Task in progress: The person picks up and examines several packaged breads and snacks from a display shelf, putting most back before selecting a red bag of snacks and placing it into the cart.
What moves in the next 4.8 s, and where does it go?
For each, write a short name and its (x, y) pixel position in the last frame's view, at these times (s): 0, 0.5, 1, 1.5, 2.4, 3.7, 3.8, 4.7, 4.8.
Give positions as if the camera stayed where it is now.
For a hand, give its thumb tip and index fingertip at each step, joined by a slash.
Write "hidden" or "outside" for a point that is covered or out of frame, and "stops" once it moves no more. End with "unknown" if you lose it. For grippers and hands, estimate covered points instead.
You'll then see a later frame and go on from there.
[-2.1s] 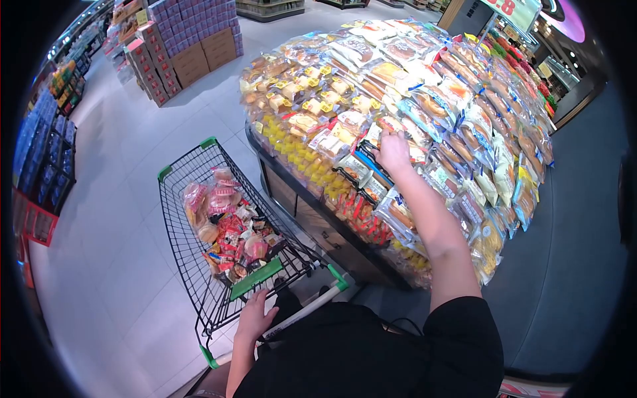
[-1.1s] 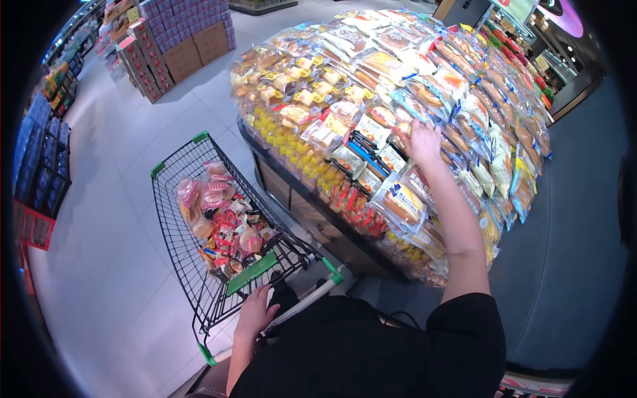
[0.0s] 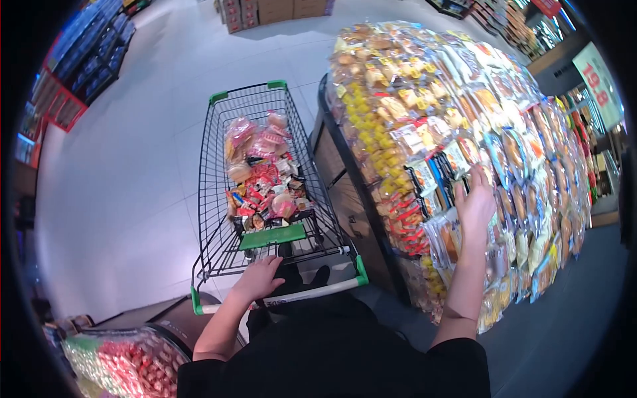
clear-wrapped pastry packet: hidden (287, 166) (287, 166) (287, 166) (287, 166) (282, 169) (282, 170) (315, 168) (327, 179)
cream and black biscuit packet: hidden hidden (280, 191) (275, 192) (267, 175) (253, 183) (254, 184) (289, 178) (298, 185)
left hand: (283, 281)/(279, 258) (250, 215)/(247, 219) (244, 197)/(241, 196) (272, 194)/(271, 185) (255, 180)/(253, 179) (247, 180)/(251, 181) (247, 181)/(251, 182) (264, 173)/(276, 171) (270, 180)/(285, 177)
right hand: (462, 185)/(475, 170) (296, 212)/(298, 204) (283, 192)/(287, 188) (278, 201)/(279, 195) (270, 169)/(270, 165) (280, 179)/(289, 170) (280, 179)/(290, 172) (307, 180)/(306, 167) (317, 193)/(316, 174)

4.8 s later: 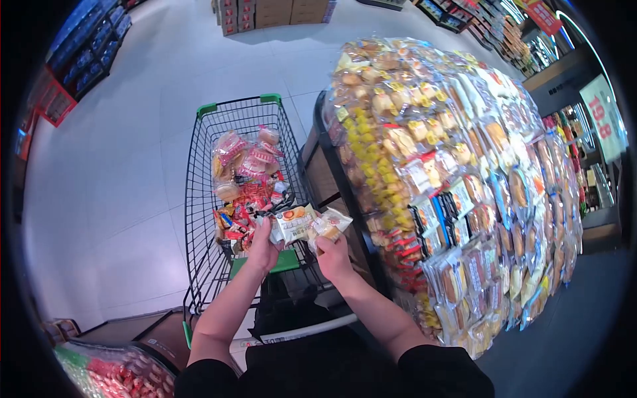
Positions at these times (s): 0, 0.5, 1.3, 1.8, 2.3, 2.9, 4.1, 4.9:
clear-wrapped pastry packet: (329, 226) (409, 291) (379, 295) (397, 286) (449, 168) stops
cream and black biscuit packet: hidden hidden hidden hidden hidden hidden (357, 308) (477, 238)
cream and black biscuit packet: (294, 223) (336, 290) (307, 316) (328, 327) (317, 324) (326, 312) (314, 313) (326, 305)
left hand: (263, 217)/(279, 212) (315, 294)/(322, 266) (280, 319)/(291, 293) (301, 328)/(312, 302) (291, 325)/(302, 300) (302, 314)/(309, 286) (334, 321)/(293, 293) (313, 305)/(306, 284)
right hand: (317, 240)/(315, 215) (410, 308)/(386, 273) (371, 298)/(363, 283) (397, 290)/(396, 275) (426, 167)/(433, 161) (407, 215)/(418, 190) (344, 321)/(369, 281) (459, 245)/(476, 232)

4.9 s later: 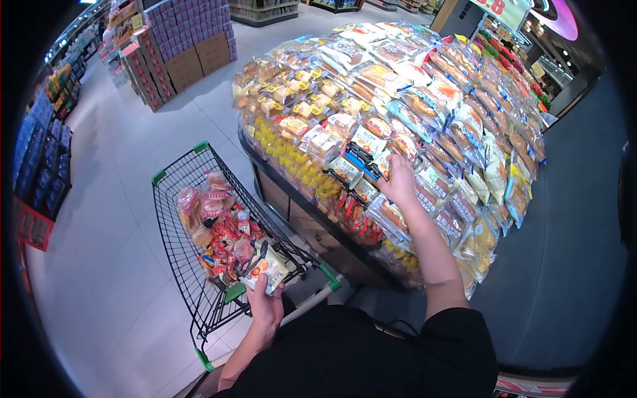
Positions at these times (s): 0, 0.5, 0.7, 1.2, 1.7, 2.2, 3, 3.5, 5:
cream and black biscuit packet: (266, 269) (265, 270) (269, 270) (279, 262) (278, 261) (333, 171) (345, 167) stops
cream and black biscuit packet: hidden hidden hidden hidden (264, 265) (274, 264) (275, 248) (314, 192) (361, 188)
left hand: (261, 275)/(255, 264) (262, 277)/(254, 265) (264, 276)/(258, 265) (275, 267)/(266, 254) (301, 276)/(258, 264) (278, 276)/(260, 259) (264, 259)/(267, 245) (311, 273)/(294, 254) (238, 278)/(237, 272)
right hand: (383, 179)/(391, 160) (388, 181)/(392, 157) (382, 214)/(373, 192) (348, 240)/(345, 215) (281, 272)/(288, 232) (334, 194)/(342, 161) (286, 256)/(292, 232) (316, 218)/(327, 200) (298, 281)/(293, 264)

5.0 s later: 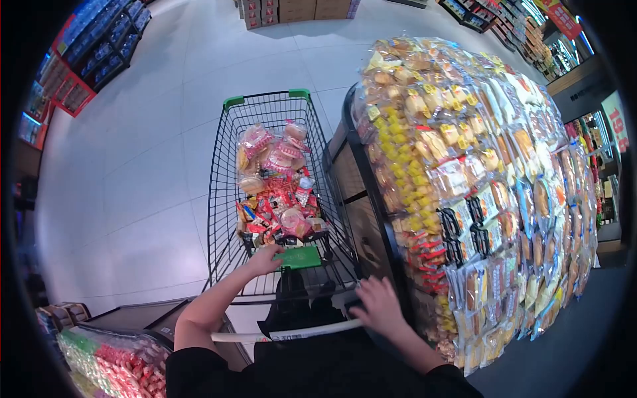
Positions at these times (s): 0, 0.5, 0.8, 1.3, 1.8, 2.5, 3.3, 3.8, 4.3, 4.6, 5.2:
cream and black biscuit packet: hidden hidden hidden hidden (246, 240) hidden hidden (326, 265) (386, 316) (392, 324) (468, 239)
orange and blue snack packet: (247, 211) (250, 202) (251, 198) (256, 211) (260, 214) (256, 198) stops
left hand: (282, 261)/(283, 252) (254, 206)/(250, 199) (259, 214)/(248, 202) (259, 224)/(251, 213) (272, 241)/(268, 222) (258, 216)/(258, 210) (253, 246)/(250, 242) (317, 278)/(327, 252) (372, 335)/(391, 302) (380, 322)/(387, 305) (400, 341)/(415, 307)
right hand: (359, 308)/(364, 290) (352, 314)/(357, 317) (352, 314)/(356, 317) (351, 315)/(356, 316) (351, 314)/(356, 316) (352, 314)/(357, 316) (351, 314)/(356, 317) (337, 294)/(354, 249) (390, 322)/(395, 295) (418, 327)/(415, 310) (455, 261)/(485, 236)

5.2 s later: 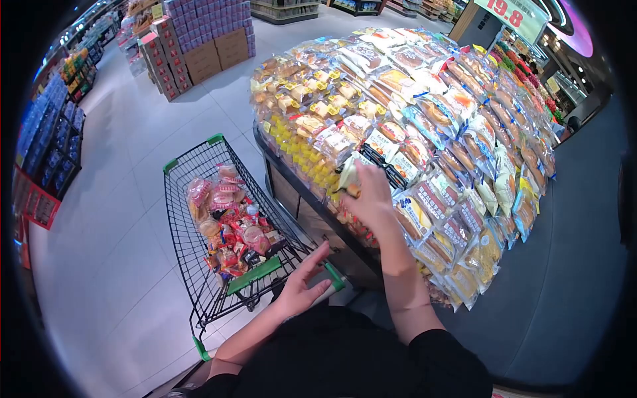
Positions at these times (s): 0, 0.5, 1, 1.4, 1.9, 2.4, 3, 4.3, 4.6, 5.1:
cream and black biscuit packet: (350, 174) (355, 157) (360, 164) stops
cream and black biscuit packet: hidden hidden hidden hidden (255, 256) (244, 256) (205, 252) (269, 258) (274, 261) (283, 267)
black biscuit packet: hidden hidden hidden hidden hidden hidden hidden (296, 259) (292, 263) (288, 279)
left hand: (329, 283)/(323, 246) (283, 284)/(286, 266) (230, 266)/(231, 265) (258, 263)/(250, 248) (255, 265)/(253, 256) (244, 263)/(238, 256) (199, 254)/(205, 249) (279, 264)/(281, 250) (283, 269)/(285, 256) (280, 275)/(294, 264)
right hand: (346, 195)/(357, 161) (354, 168)/(362, 147) (297, 286)/(297, 275) (303, 284)/(301, 280) (302, 284)/(300, 281) (267, 259)/(269, 257) (267, 254)/(266, 252) (304, 270)/(300, 226) (286, 289)/(305, 234) (316, 301)/(289, 280)

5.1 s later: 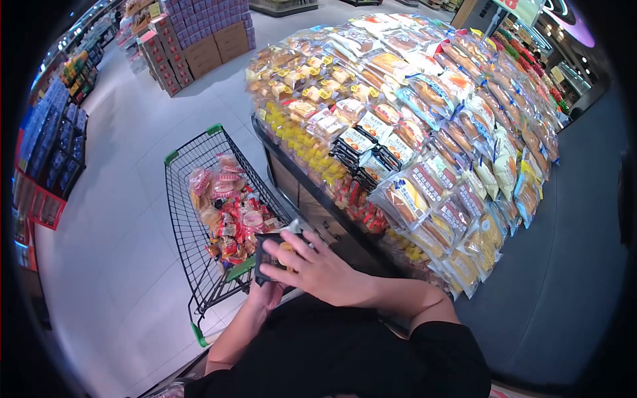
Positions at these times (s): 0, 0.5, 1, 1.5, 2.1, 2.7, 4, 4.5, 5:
cream and black biscuit packet: (274, 249) (283, 254) (279, 251) (279, 242) (285, 233) (270, 216) (283, 232) (291, 238) (298, 244)
black biscuit packet: (271, 257) (310, 249) (373, 159) (382, 152) (405, 149) (405, 149) (405, 149) (405, 149) (399, 145)
cream and black biscuit packet: hidden hidden hidden hidden hidden (323, 224) (376, 162) stops
left hand: (268, 255)/(284, 245) (284, 263)/(290, 256) (273, 260)/(279, 253) (271, 250)/(281, 244) (272, 238)/(289, 230) (263, 226)/(292, 216) (276, 242)/(292, 235) (286, 246)/(297, 240) (293, 252)/(296, 241)
right hand: (302, 282)/(272, 258) (321, 256)/(308, 222) (368, 171)/(388, 153) (373, 160)/(395, 143) (371, 177)/(380, 146) (318, 246)/(313, 208) (377, 175)/(387, 169) (375, 172)/(387, 166) (400, 160)/(417, 141)

